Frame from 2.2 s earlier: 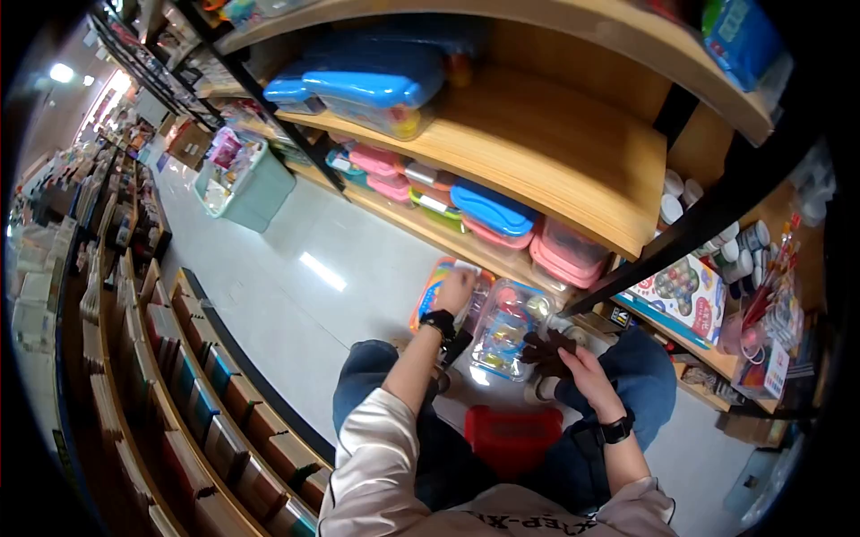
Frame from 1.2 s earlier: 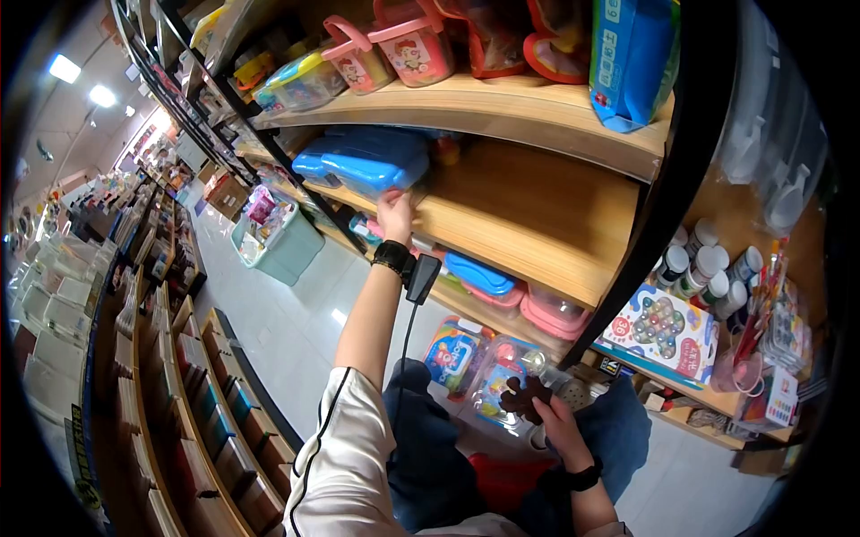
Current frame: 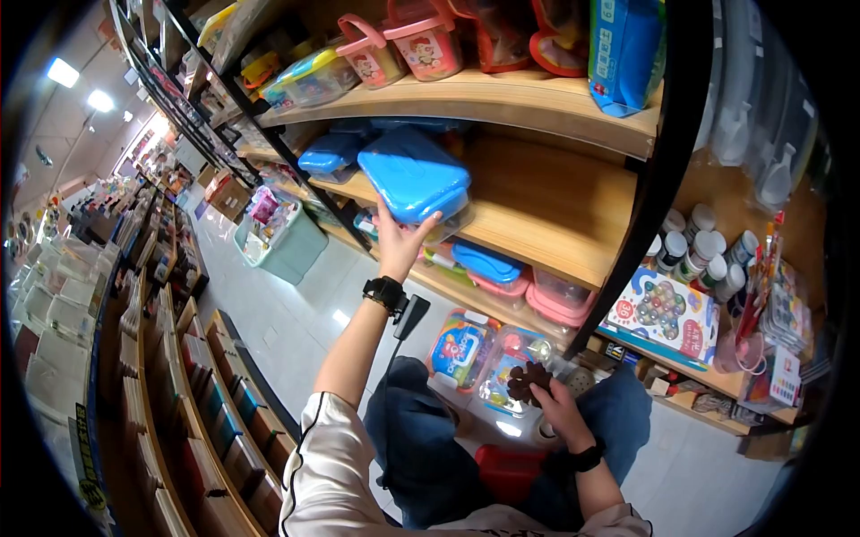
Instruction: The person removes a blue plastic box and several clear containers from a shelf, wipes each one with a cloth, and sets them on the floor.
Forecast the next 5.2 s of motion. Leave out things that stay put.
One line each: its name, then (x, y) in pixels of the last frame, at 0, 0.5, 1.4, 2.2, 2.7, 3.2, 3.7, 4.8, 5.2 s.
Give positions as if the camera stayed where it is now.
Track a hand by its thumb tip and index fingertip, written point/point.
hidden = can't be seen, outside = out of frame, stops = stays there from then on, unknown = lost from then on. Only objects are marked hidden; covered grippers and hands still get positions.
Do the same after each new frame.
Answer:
clear plastic box with blue lid: (415, 179) (432, 186) (440, 221) (505, 372) (518, 373) (516, 378) (523, 381) (512, 368) (516, 373)
brown cloth: (528, 381) (529, 384) (525, 391) (539, 379) (546, 373) (539, 402) (490, 324) (499, 407) (519, 392)
left hand: (439, 214)/(384, 185) (391, 227)/(408, 222) (404, 258)/(425, 248) (462, 383)/(472, 375) (482, 376)/(488, 368) (475, 387)/(477, 384) (488, 411)/(482, 397) (461, 391)/(479, 410) (465, 392)/(491, 411)
right hand: (531, 385)/(524, 374) (534, 384)/(526, 372) (533, 375)/(532, 364) (525, 365)/(523, 362) (531, 374)/(532, 372) (538, 372)/(538, 375) (491, 330)/(497, 326) (495, 429)/(495, 415) (537, 389)/(531, 380)

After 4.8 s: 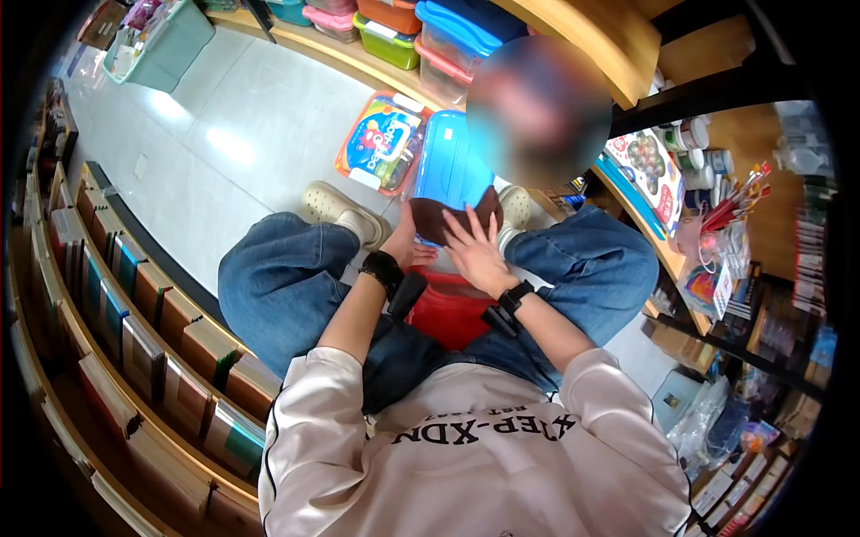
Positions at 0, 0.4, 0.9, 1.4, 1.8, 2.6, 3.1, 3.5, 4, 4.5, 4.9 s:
brown cloth: (454, 219) (481, 202) (445, 175) (454, 206) (467, 167) (457, 205) (496, 152) (450, 157) (516, 206) (591, 182) (582, 185)
left hand: (404, 192)/(415, 220) (407, 195)/(431, 222) (410, 193)/(431, 219) (443, 226)/(419, 196) (444, 231)/(416, 191) (451, 236)/(415, 191) (453, 235)/(415, 180) (451, 238)/(414, 182) (461, 197)/(438, 158) (473, 173)/(441, 167) (468, 167)/(450, 172)
right hand: (449, 247)/(447, 228) (505, 202)/(498, 188) (426, 213)/(423, 191) (458, 235)/(457, 224) (481, 176)/(481, 146) (461, 231)/(469, 193) (500, 158)/(508, 136) (450, 191)/(456, 160) (533, 208)/(519, 198) (603, 187)/(592, 170) (592, 188)/(587, 171)

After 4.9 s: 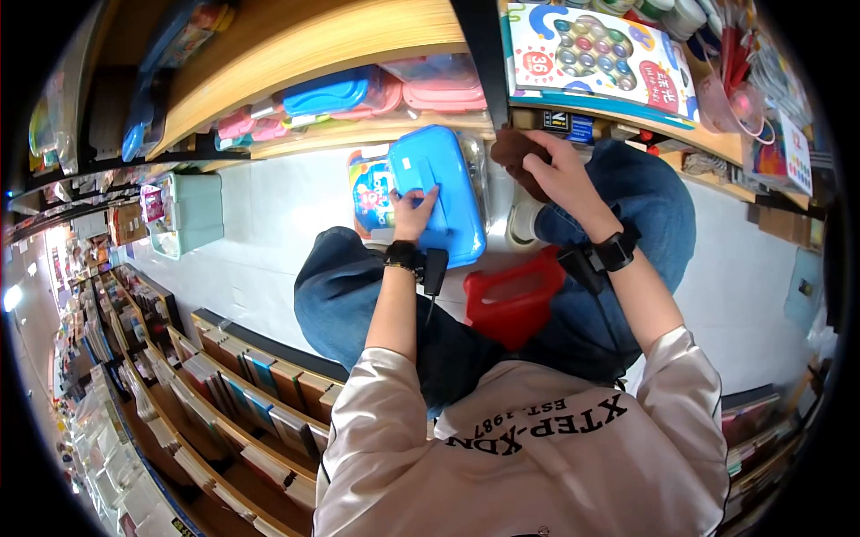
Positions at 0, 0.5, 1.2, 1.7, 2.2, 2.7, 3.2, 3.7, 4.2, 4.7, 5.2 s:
clear plastic box with blue lid: (439, 195) (438, 191) (444, 200) (424, 197) (422, 202) (418, 200) (427, 199) stops
brown cloth: (516, 156) (494, 169) (441, 176) (465, 169) (450, 198) (456, 197) (473, 228) stops
left hand: (436, 187)/(428, 199) (408, 185)/(400, 182) (414, 190)/(404, 184) (389, 197)/(409, 194) (391, 202)/(400, 201) (395, 200)/(394, 199) (425, 195)/(385, 188) (437, 204)/(403, 197) (384, 197)/(409, 189) (401, 199)/(395, 196) (421, 202)/(394, 203)
right hand: (526, 152)/(515, 133) (498, 170)/(490, 149) (463, 184)/(454, 158) (464, 176)/(472, 158) (439, 227)/(460, 183) (442, 221)/(463, 183) (450, 232)/(467, 209) stops

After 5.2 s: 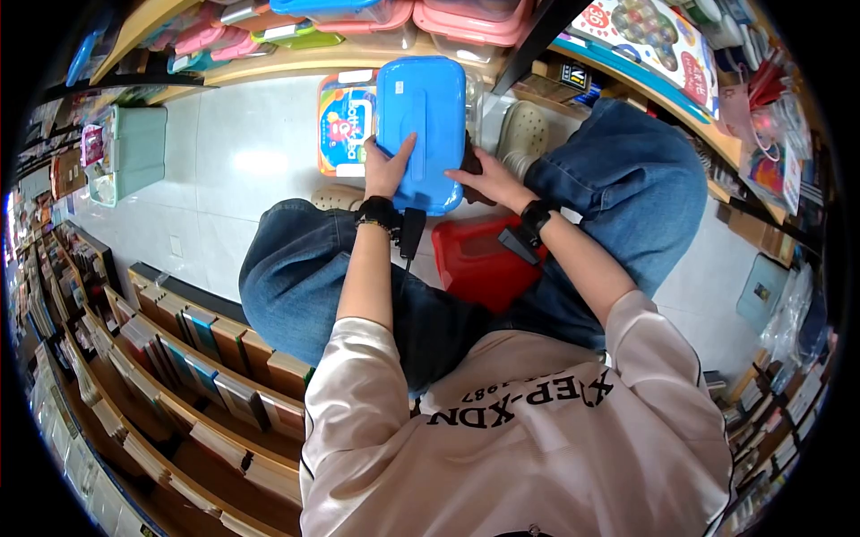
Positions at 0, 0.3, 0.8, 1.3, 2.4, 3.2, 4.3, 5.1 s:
brown cloth: (472, 170) (473, 169) (476, 161) (391, 78) (412, 198) (393, 84) (432, 170) (451, 202)
left hand: (414, 134)/(376, 134) (418, 132)/(381, 129) (423, 137)/(363, 130) (438, 210)/(365, 169) (397, 190)/(367, 160) (432, 193)/(364, 157) (432, 192)/(368, 154) (427, 197)/(380, 156)
right hand: (448, 170)/(461, 152) (448, 170)/(460, 152) (453, 158)/(470, 134) (397, 93)/(387, 65) (450, 230)/(419, 219) (386, 110)/(365, 94) (447, 162)/(433, 151) (458, 198)/(449, 183)

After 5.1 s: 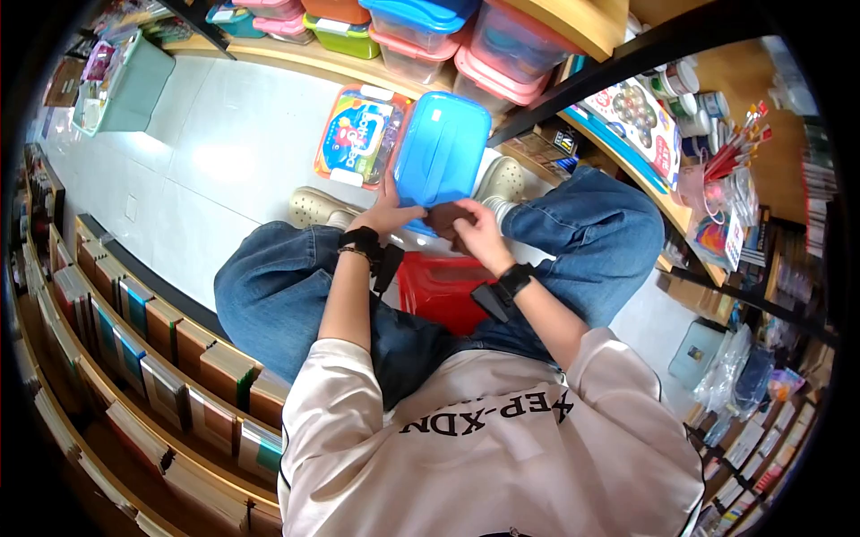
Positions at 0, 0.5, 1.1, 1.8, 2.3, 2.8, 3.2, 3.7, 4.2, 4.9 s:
clear plastic box with blue lid: (439, 161) (443, 157) (439, 172) (440, 164) (441, 164) (441, 166) (431, 178) (438, 166) stops
brown cloth: (447, 220) (525, 223) (509, 219) (494, 156) (433, 133) (451, 213) (422, 107) (417, 235) (505, 121) (445, 235)
left hand: (425, 213)/(385, 168) (448, 158)/(419, 153) (401, 170)/(403, 182) (427, 155)/(409, 158) (407, 157)/(413, 157) (395, 159)/(405, 164) (385, 199)/(409, 227) (382, 195)/(407, 219) (428, 184)/(405, 167) (427, 184)/(402, 171)
right hand: (456, 218)/(449, 203) (536, 226)/(532, 209) (518, 219)/(515, 202) (499, 154)/(499, 140) (435, 167)/(432, 131) (470, 213)/(459, 197) (429, 126)/(412, 108) (432, 259)/(416, 254) (515, 120)/(510, 101) (463, 262)/(445, 248)

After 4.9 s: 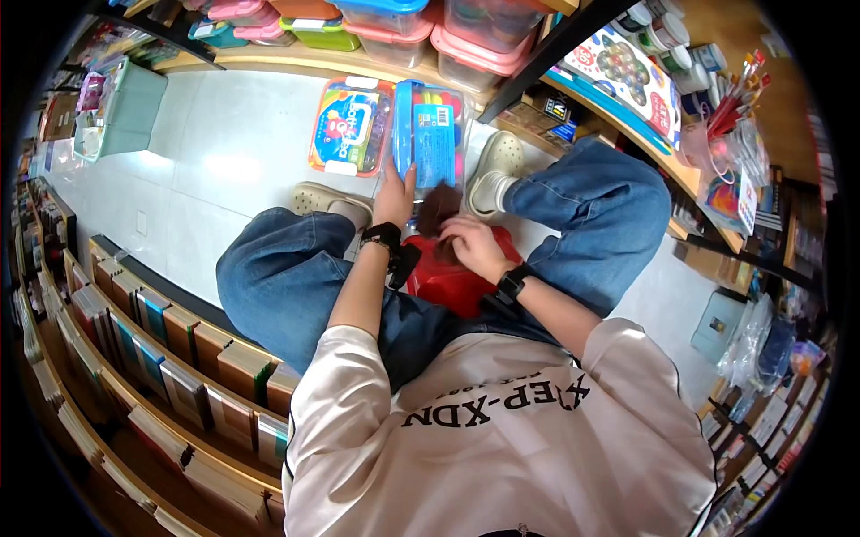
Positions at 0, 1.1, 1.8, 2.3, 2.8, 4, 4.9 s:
clear plastic box with blue lid: (430, 145) (431, 118) (443, 105) (439, 103) (441, 102) (431, 157) (431, 152)
brown cloth: (438, 215) (492, 79) (474, 128) (480, 92) (458, 166) (426, 97) (458, 121)
left hand: (414, 165)/(389, 155) (418, 119)/(401, 100) (424, 93)/(409, 80) (417, 95)/(403, 83) (408, 103)/(398, 108) (410, 147)/(395, 127) (408, 141)/(395, 125)
right hand: (459, 241)/(439, 228) (513, 66)/(506, 41) (480, 183)/(463, 160) (493, 106)/(473, 81) (481, 161)/(477, 122) (434, 126)/(417, 97) (469, 141)/(466, 106)

